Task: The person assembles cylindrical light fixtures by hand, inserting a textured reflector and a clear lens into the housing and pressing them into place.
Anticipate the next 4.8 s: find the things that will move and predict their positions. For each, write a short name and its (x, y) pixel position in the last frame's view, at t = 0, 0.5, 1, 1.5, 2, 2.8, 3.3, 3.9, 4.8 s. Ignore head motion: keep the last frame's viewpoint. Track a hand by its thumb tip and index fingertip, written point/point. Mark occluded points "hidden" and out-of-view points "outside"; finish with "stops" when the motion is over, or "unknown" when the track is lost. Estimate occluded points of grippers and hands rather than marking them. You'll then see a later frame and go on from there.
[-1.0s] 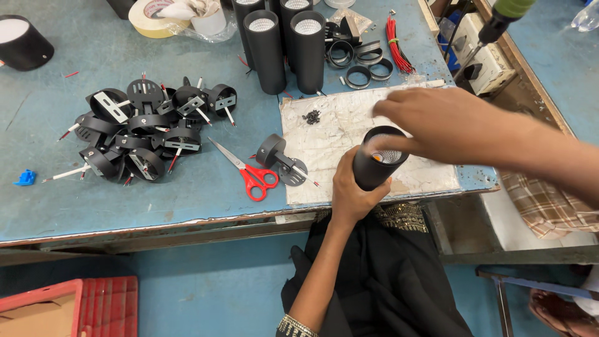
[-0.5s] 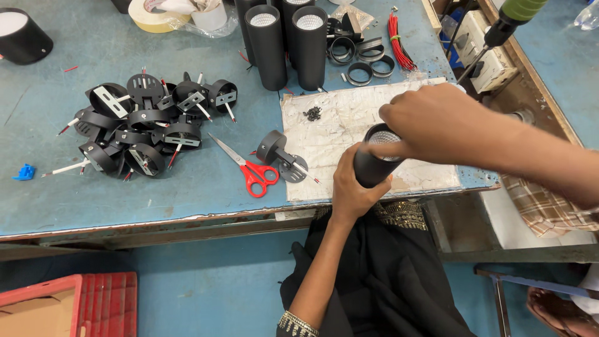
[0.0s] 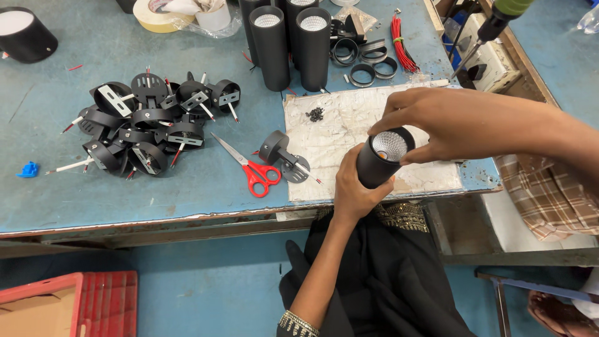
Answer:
left hand: (391, 179)/(367, 145) (391, 179)/(366, 145) (390, 179)/(368, 145) (368, 137)/(380, 122) (405, 132)/(388, 135) (400, 135)/(393, 139) (404, 141)/(394, 143) (383, 123)/(383, 138) (399, 141)/(386, 140)
right hand: (402, 167)/(368, 132) (377, 158)/(368, 120) (378, 163)/(392, 131) (407, 144)/(385, 138) (380, 171)/(378, 140) (385, 168)/(379, 140) (393, 172)/(381, 150) (399, 157)/(380, 141) (385, 165)/(374, 145)

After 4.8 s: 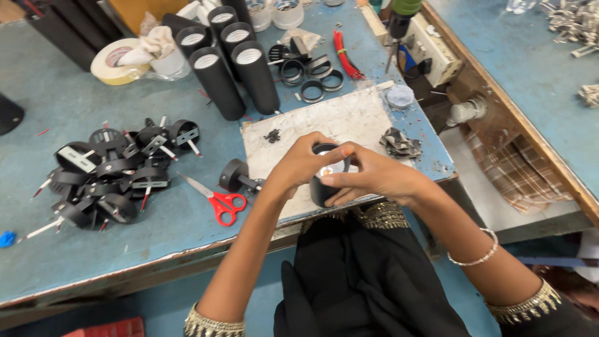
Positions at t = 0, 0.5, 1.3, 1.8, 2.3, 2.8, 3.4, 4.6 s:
black cylindrical light housing with reflector: (328, 175) (321, 169) (332, 155) (335, 161) (344, 156) (357, 159) (350, 149) (348, 148)
left hand: (345, 151)/(337, 150) (308, 137)/(322, 150) (317, 121)/(331, 125) (318, 151)/(322, 165) (336, 156)/(319, 145) (344, 136)/(345, 148) (343, 151)/(313, 135) (333, 128)/(345, 128)
right hand: (327, 178)/(325, 158) (333, 162)/(321, 157) (340, 133)/(331, 142) (346, 149)/(355, 165) (353, 136)/(370, 162) (370, 155)/(368, 165) (358, 129)/(371, 148) (356, 140)/(357, 150)

